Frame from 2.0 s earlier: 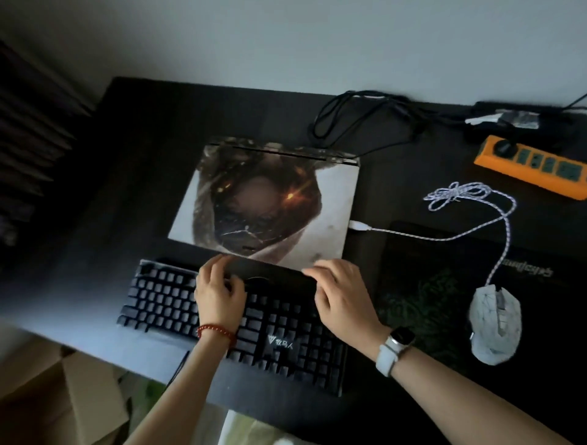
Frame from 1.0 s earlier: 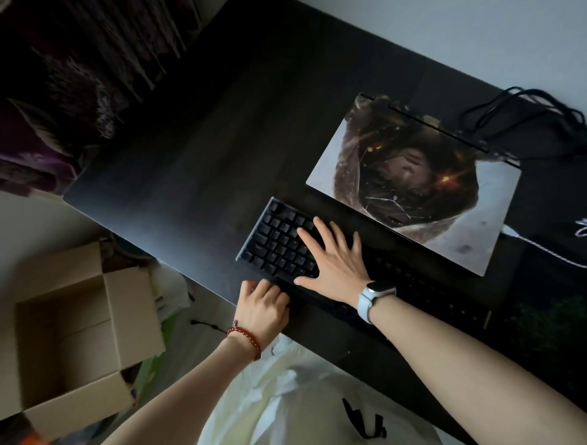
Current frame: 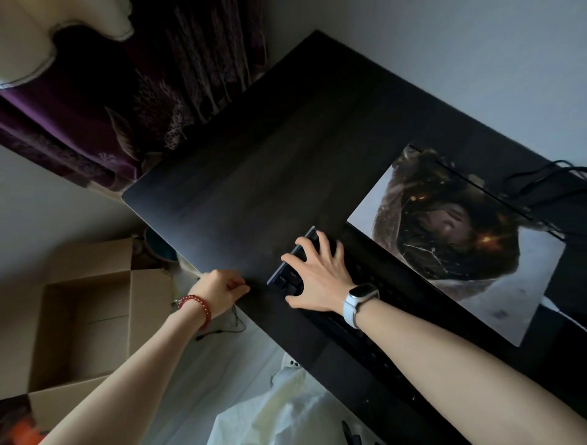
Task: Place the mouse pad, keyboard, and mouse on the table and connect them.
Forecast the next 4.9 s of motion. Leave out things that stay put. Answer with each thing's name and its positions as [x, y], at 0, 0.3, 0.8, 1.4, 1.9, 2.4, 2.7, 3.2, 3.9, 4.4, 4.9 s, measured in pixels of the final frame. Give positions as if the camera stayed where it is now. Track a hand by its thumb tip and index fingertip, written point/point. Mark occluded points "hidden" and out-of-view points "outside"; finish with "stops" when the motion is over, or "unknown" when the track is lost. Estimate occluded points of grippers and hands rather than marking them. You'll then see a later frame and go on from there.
black keyboard: [378, 330] [369, 328] [375, 331] [338, 273] stops
black keyboard USB cable: [244, 288] [268, 215] [266, 207] [288, 188] [282, 142] [195, 218] [98, 232] outside hidden hidden outside
left hand: [246, 283]/[244, 283] [266, 210]/[254, 214] [254, 212]/[261, 209] [236, 211]/[240, 210] [264, 154]/[270, 149] [169, 245]/[174, 248] [111, 228]/[111, 225] outside unknown
right hand: [290, 295]/[285, 252] [278, 316]/[275, 270] [279, 297]/[281, 270] [368, 181]/[359, 186] [311, 150]/[300, 133] [283, 178]/[273, 187] [276, 168]/[263, 183] [375, 85]/[341, 82] outside outside outside

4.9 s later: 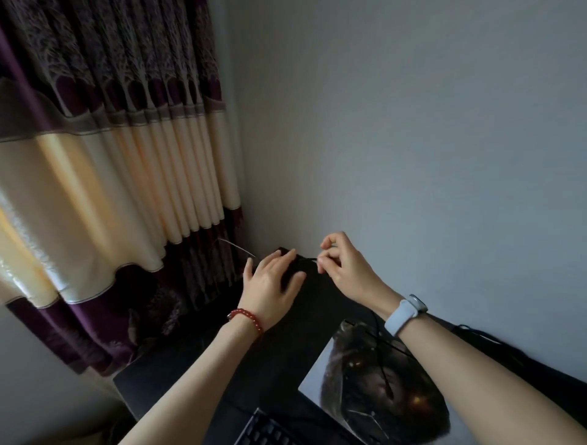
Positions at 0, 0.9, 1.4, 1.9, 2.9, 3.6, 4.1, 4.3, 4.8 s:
black keyboard USB cable: [248, 252] [282, 293] [237, 302] [239, 324] [230, 336] stops
left hand: [299, 271]/[296, 254] [235, 305]/[242, 291] [284, 303]/[288, 305] [308, 331]/[312, 334] [317, 345]/[321, 347] [312, 351]/[317, 354] [308, 359]/[313, 361] [308, 359]/[313, 361] [319, 342]/[323, 343]
right hand: [319, 255]/[320, 246] [345, 312]/[341, 299] [312, 321]/[313, 319] [314, 335]/[318, 325] [341, 356]/[346, 347] stops

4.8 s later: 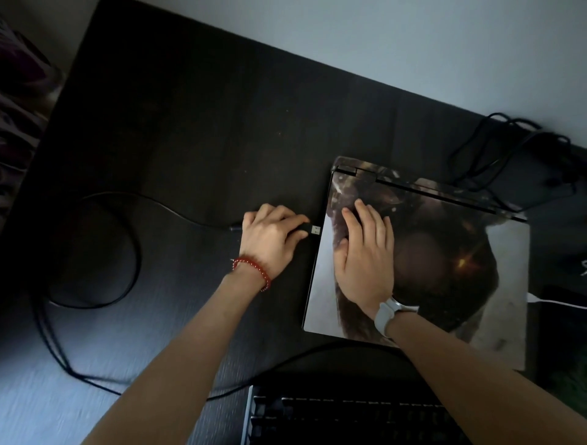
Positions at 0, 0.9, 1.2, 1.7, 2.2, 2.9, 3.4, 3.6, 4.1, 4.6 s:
left hand: [304, 228]/[305, 219] [301, 225]/[302, 215] [303, 218]/[304, 210] [300, 227]/[309, 217] [298, 242]/[306, 234] [301, 246]/[306, 237] [303, 250]/[308, 237] [302, 253]/[305, 239] [307, 246]/[308, 238] [269, 260]/[271, 228]
right hand: [346, 240]/[348, 213] [367, 240]/[374, 212] stops

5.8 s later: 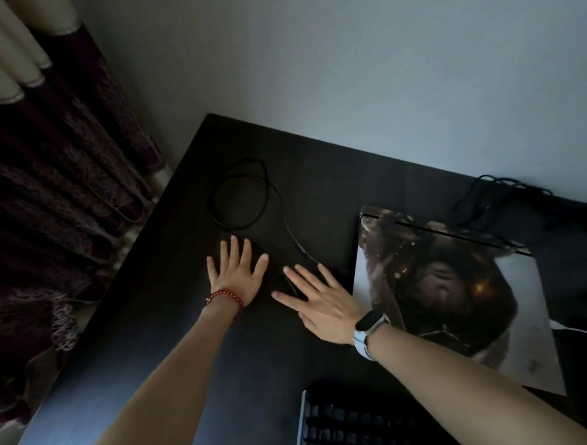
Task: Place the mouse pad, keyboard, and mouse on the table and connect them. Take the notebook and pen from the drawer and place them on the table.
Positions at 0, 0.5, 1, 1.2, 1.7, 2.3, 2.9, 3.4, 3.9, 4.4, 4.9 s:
left hand: [264, 256]/[245, 238] [296, 267]/[286, 240] outside unknown
right hand: [302, 312]/[276, 288] [383, 300]/[373, 284] outside unknown

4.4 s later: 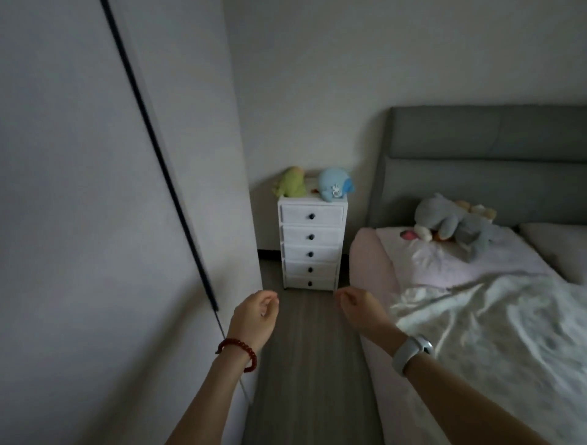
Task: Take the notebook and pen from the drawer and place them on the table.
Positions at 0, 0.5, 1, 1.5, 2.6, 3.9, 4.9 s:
purple illustrated notebook: hidden hidden hidden [307, 205] [307, 205] [308, 214] [309, 166]
black pen: hidden hidden hidden [313, 162] [313, 162] [319, 163] [326, 122]
left hand: [274, 298]/[279, 295] [312, 205]/[310, 199] [298, 205]/[297, 194] [300, 208]/[297, 206] [303, 224]/[302, 226] [302, 226]/[304, 219] [299, 168]/[300, 169]
right hand: [341, 298]/[334, 305] [348, 205]/[347, 207] [310, 213]/[313, 219] [308, 218]/[310, 226] [318, 222]/[319, 228] [331, 213]/[331, 215] [331, 157]/[332, 158]

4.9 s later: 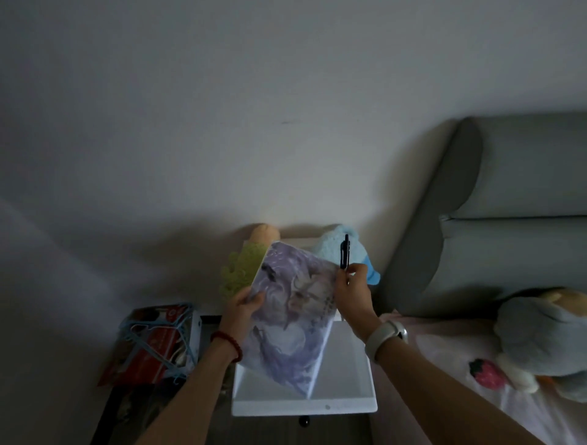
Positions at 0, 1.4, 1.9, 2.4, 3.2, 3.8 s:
white plastic drawer with black knob: [316, 381] [316, 381] [316, 381] [299, 362] [296, 336] [330, 444]
purple illustrated notebook: [289, 317] [269, 316] [217, 301] [215, 341] [223, 343] outside
black pen: [346, 260] [234, 317] [199, 329] [207, 366] [208, 378] hidden
left hand: [264, 294]/[267, 298] [247, 295]/[250, 295] [213, 316]/[201, 320] [216, 358]/[204, 349] [221, 361]/[210, 357] outside
right hand: [340, 267]/[343, 269] [261, 318]/[260, 321] [300, 388]/[291, 366] [317, 418]/[285, 400] [292, 337]/[278, 320] outside

